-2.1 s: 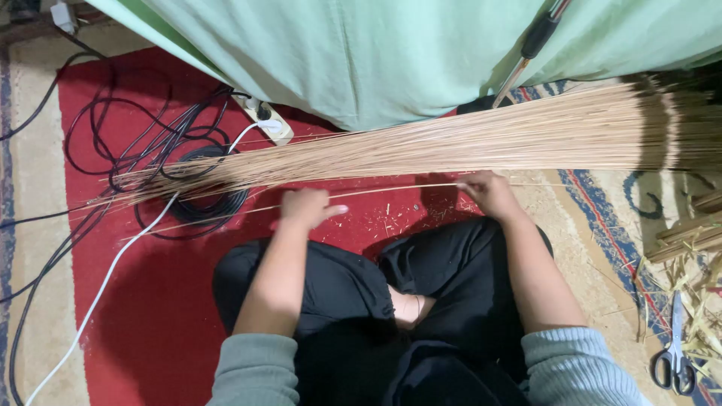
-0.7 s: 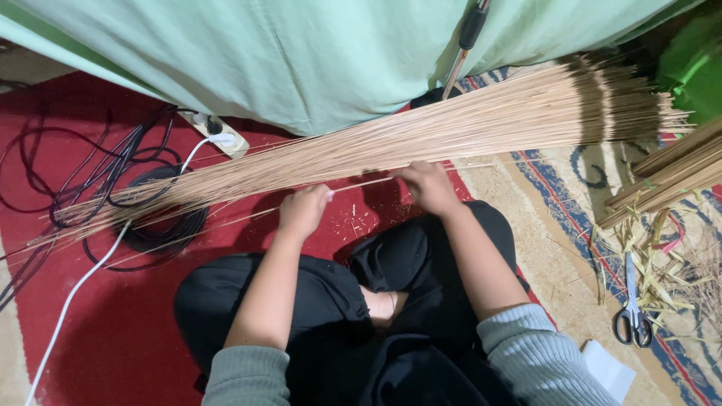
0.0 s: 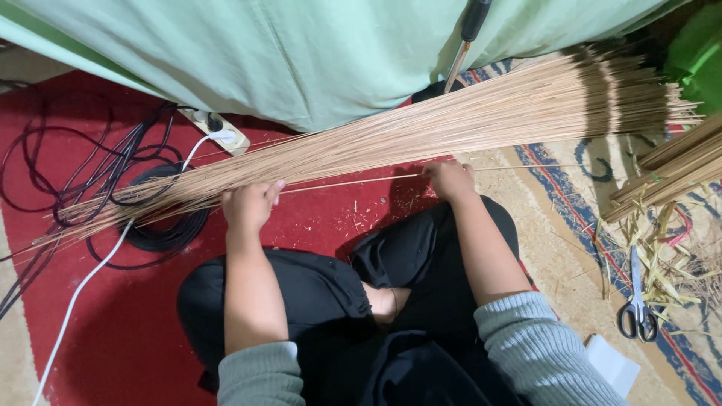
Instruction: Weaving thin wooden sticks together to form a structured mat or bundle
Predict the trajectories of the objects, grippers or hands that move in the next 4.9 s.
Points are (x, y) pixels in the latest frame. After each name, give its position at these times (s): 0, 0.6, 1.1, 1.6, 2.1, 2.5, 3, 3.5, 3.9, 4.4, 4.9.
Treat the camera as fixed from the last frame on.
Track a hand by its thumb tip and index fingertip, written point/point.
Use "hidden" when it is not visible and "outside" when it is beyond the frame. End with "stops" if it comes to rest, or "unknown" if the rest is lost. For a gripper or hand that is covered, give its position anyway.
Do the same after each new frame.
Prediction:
thin wooden stick: (350, 183) (360, 204) (368, 213) stops
thin wooden stick: hidden hidden hidden hidden hidden (350, 143) (319, 184) (312, 184) (308, 174) (315, 182) (321, 173)
left hand: (283, 182)/(277, 207) (331, 212)/(330, 213) (321, 185)/(317, 183) (323, 162)/(321, 164) (322, 153)/(317, 152) (345, 149)/(340, 148) (323, 198)/(316, 189) (284, 199)/(280, 195) (277, 186)/(274, 184) (308, 190)/(306, 188) (304, 184)/(308, 182)
right hand: (432, 174)/(423, 175) (401, 192)/(390, 188) (399, 177)/(401, 172) (385, 149)/(385, 145) (383, 140)/(383, 139) (359, 147)/(357, 145) (343, 178)/(338, 176) (403, 161)/(403, 158) (409, 153)/(410, 148) (390, 164)/(390, 162) (429, 148)/(425, 141)

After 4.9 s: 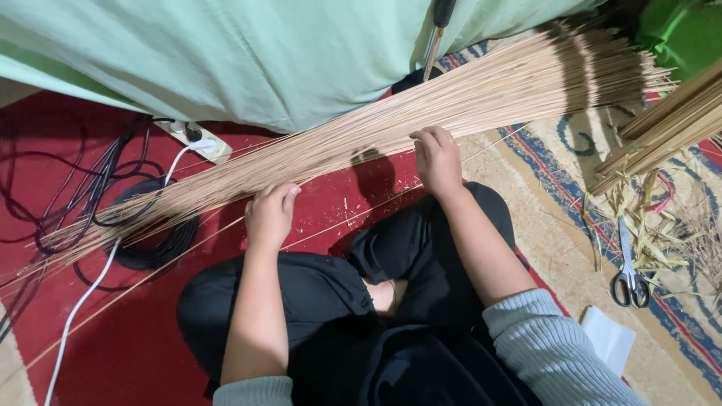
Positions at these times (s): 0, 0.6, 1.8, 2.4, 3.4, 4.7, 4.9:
thin wooden stick: (310, 178) (304, 190) (329, 188) (328, 177) (335, 190) (335, 207) (336, 207)
left hand: (295, 191)/(298, 188) (303, 196)/(301, 196) (318, 194)/(315, 193) (295, 190)/(292, 190) (308, 208)/(286, 180) (296, 222)/(296, 219) (300, 217)/(299, 210)
right hand: (417, 143)/(412, 136) (409, 160)/(406, 155) (387, 167)/(376, 164) (396, 158)/(397, 154) (371, 187)/(365, 181) (404, 192)/(402, 184) (399, 187)/(400, 182)

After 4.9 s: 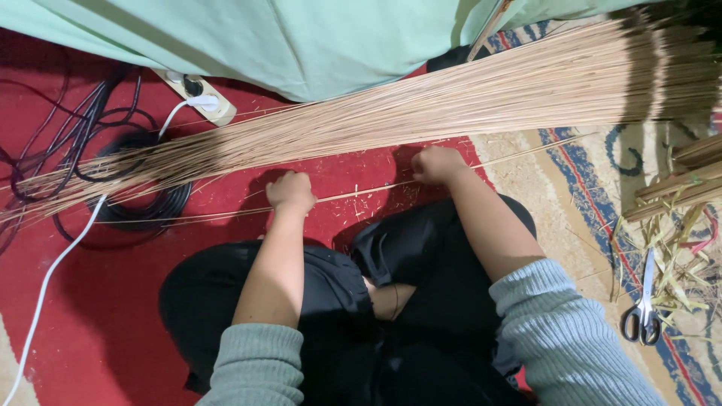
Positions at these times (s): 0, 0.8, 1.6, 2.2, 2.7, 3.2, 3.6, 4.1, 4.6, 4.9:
thin wooden stick: hidden hidden (368, 93) (329, 180) (305, 189) (300, 191) (301, 192) (303, 192) (297, 194) (296, 194)
left hand: (305, 197)/(305, 187) (324, 140)/(323, 134) (314, 114)/(308, 118) (322, 190)/(321, 183) (336, 186)/(330, 182) (337, 188)/(331, 183) (333, 187)/(332, 184) (330, 191)/(329, 188) stops
right hand: (417, 178)/(419, 171) (426, 108)/(422, 101) (437, 83)/(430, 84) (372, 170)/(363, 165) (377, 173)/(372, 173) (377, 175)/(374, 177) (374, 179)/(371, 182) stops

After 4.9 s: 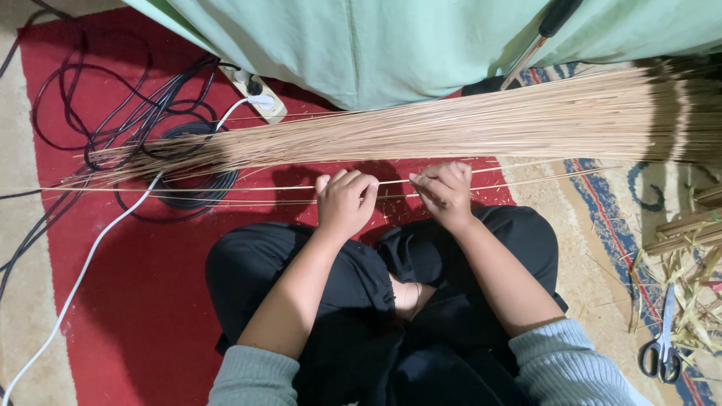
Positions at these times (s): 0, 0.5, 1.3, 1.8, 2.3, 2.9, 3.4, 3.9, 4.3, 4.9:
thin wooden stick: (344, 185) (347, 183) (355, 184) (354, 183) (353, 183) (351, 187) (350, 177) (329, 153) stops
left hand: (373, 187)/(376, 187) (373, 181)/(373, 178) (375, 187)/(373, 182) (381, 188)/(378, 181) (375, 186)/(379, 181) (371, 192)/(369, 194) (392, 178)/(391, 177) (365, 156)/(358, 156) (356, 154)/(350, 152) (343, 151)/(345, 146)
right hand: (414, 180)/(414, 183) (414, 178)/(416, 183) (416, 180)/(415, 181) (418, 174)/(418, 181) (412, 181)/(414, 175) (408, 186)/(409, 180) (418, 175)/(416, 173) (432, 161)/(417, 154) (417, 152)/(411, 151) (433, 132)/(427, 138)

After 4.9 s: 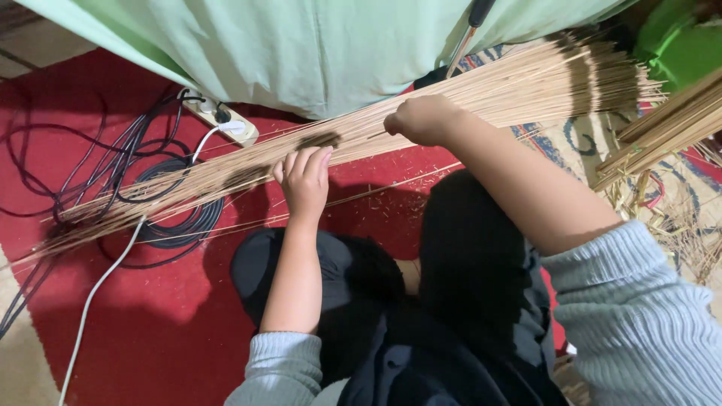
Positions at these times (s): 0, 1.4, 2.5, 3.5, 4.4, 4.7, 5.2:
thin wooden stick: (310, 159) (363, 169) (340, 173) (387, 168) (399, 188) (398, 188) (396, 180)
left hand: (329, 154)/(330, 150) (303, 187)/(297, 190) (328, 182)/(324, 180) (320, 193)/(319, 195) (317, 216)/(318, 216) (319, 219)/(320, 216) (321, 176)/(321, 169)
right hand: (401, 124)/(397, 131) (419, 163)/(412, 160) (429, 152)/(422, 150) (447, 157)/(439, 157) (415, 189)/(409, 186) (417, 187)/(412, 186) (411, 145)/(410, 145)

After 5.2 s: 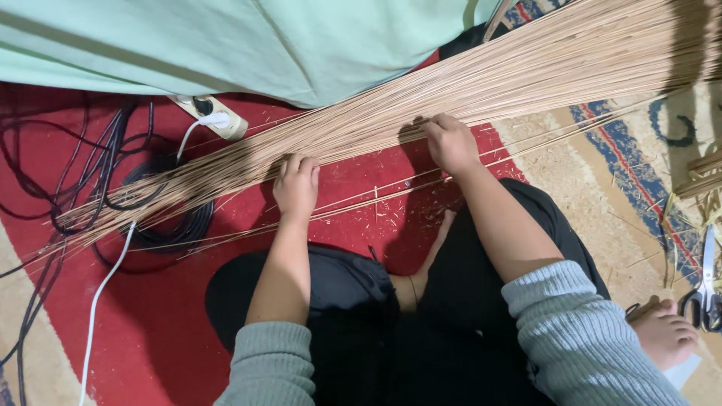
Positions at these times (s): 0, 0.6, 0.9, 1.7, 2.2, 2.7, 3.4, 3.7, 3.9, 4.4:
thin wooden stick: hidden hidden (368, 136) (342, 171) (331, 169) (336, 175) (361, 202) (328, 205) (317, 180) (335, 174)
left hand: (318, 172)/(316, 165) (319, 162)/(315, 159) (340, 160)/(334, 148) (306, 200)/(299, 191) (271, 197)/(267, 194) (282, 213)/(280, 210) (350, 241)/(351, 230) (327, 241)/(339, 229) (301, 204)/(297, 200) (288, 197)/(285, 196)
right hand: (427, 132)/(427, 131) (416, 122)/(419, 121) (407, 126)/(408, 123) (463, 123)/(461, 117) (452, 138)/(453, 133) (466, 137)/(469, 129) (491, 144)/(486, 135) (487, 143)/(481, 133) (486, 134)/(482, 130) (444, 144)/(446, 138)

